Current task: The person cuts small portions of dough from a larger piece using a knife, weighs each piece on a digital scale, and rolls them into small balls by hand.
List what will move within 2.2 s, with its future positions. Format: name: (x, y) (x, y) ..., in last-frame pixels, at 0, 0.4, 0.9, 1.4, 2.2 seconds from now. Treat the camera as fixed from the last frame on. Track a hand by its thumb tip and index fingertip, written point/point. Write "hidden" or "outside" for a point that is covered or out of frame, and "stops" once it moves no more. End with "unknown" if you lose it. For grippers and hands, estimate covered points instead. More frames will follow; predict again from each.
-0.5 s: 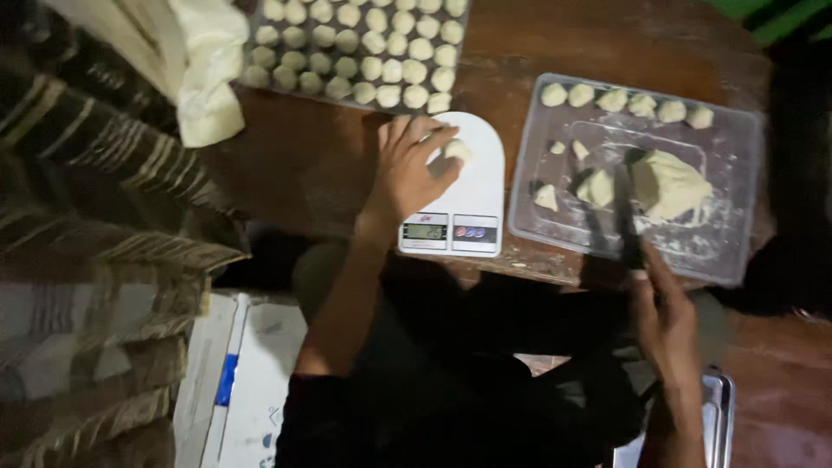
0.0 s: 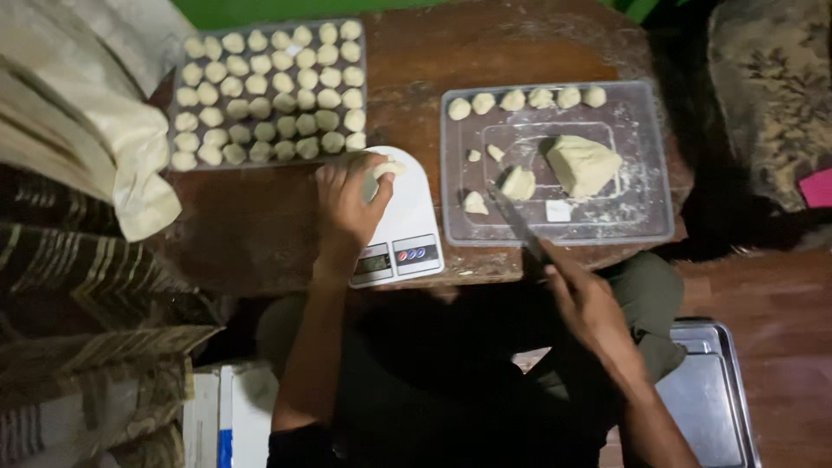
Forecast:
kitchen knife: (520, 229) (553, 210) (561, 205) (539, 211) (523, 216)
small dough portion: (386, 170) (489, 167) (508, 187) (499, 185) (501, 189)
left hand: (393, 177)/(386, 162) (486, 176)/(493, 158) (513, 203)/(510, 177) (505, 199)/(502, 173) (501, 204)/(505, 188)
right hand: (548, 268)/(538, 237) (572, 255)/(565, 219) (592, 256)/(584, 219) (561, 265)/(551, 231) (554, 267)/(531, 227)

